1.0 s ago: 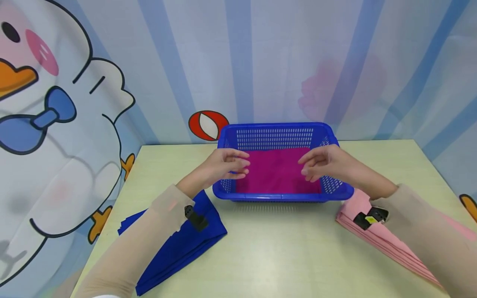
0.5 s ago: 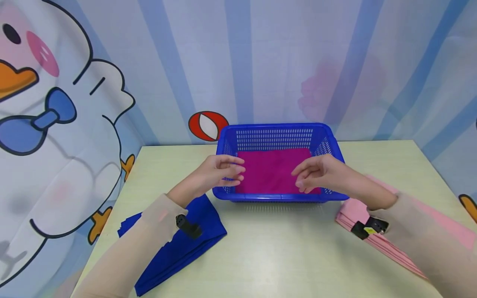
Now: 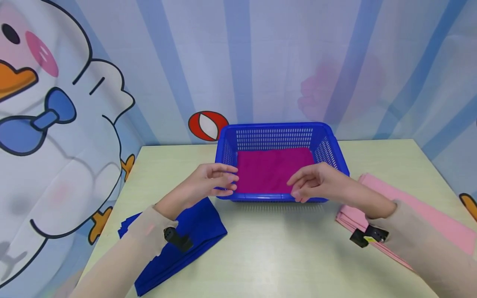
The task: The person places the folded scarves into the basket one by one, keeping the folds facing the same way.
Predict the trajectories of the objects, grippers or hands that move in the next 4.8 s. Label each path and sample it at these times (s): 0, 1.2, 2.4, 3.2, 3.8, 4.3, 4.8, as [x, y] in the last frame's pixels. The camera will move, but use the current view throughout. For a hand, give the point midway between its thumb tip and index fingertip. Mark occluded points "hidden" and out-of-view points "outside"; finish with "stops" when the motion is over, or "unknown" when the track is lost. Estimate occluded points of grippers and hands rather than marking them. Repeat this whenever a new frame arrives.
left hand: [234, 173] [208, 189] [190, 202] [169, 206] [156, 213] [143, 223] [135, 230]
right hand: [288, 187] [271, 207] [250, 220] [234, 216] [228, 214] [221, 211] [215, 207]

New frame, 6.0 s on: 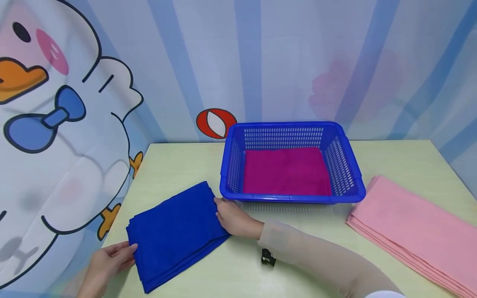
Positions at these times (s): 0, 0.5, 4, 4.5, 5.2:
left hand: [141, 237] [144, 237] [149, 231] stops

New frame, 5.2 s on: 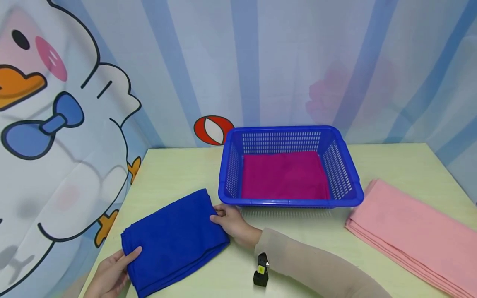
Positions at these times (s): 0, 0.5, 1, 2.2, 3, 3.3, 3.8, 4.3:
folded blue scarf: [175, 240] [174, 242] [172, 244] [162, 247] [157, 248] [157, 245] [157, 241] [161, 236]
left hand: [147, 237] [145, 236] [144, 237] [131, 239] [124, 237] [123, 235] [123, 231] [126, 223]
right hand: [213, 208] [212, 210] [212, 211] [204, 213] [201, 213] [200, 211] [204, 206] [209, 201]

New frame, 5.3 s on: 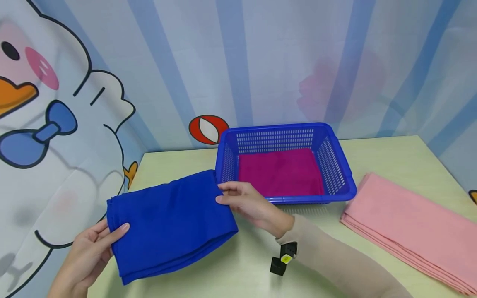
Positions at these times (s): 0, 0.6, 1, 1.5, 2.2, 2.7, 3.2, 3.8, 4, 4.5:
folded blue scarf: [171, 224] [180, 218] [188, 214] [195, 209] [205, 200] [214, 194] [225, 189] [234, 183] [238, 181] [247, 173]
left hand: [134, 212] [143, 206] [151, 202] [158, 197] [170, 187] [177, 181] [187, 174] [195, 168] [198, 165] [206, 157]
right hand: [219, 190] [227, 185] [235, 182] [240, 179] [250, 173] [257, 169] [268, 165] [275, 159] [278, 158] [286, 152]

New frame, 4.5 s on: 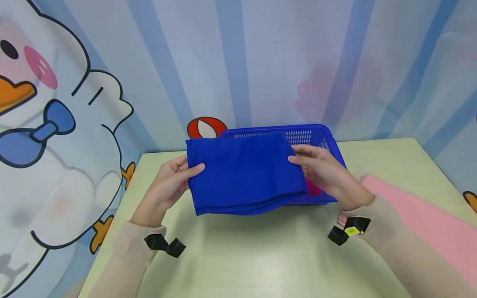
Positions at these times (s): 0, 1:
folded blue scarf: [245, 174] [256, 166]
left hand: [205, 158] [216, 149]
right hand: [284, 153] [293, 147]

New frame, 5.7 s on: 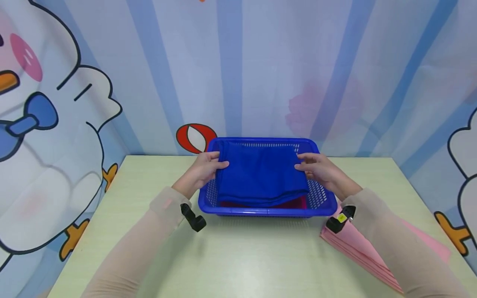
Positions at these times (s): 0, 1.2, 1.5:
right hand: [291, 159] [291, 167] [290, 169]

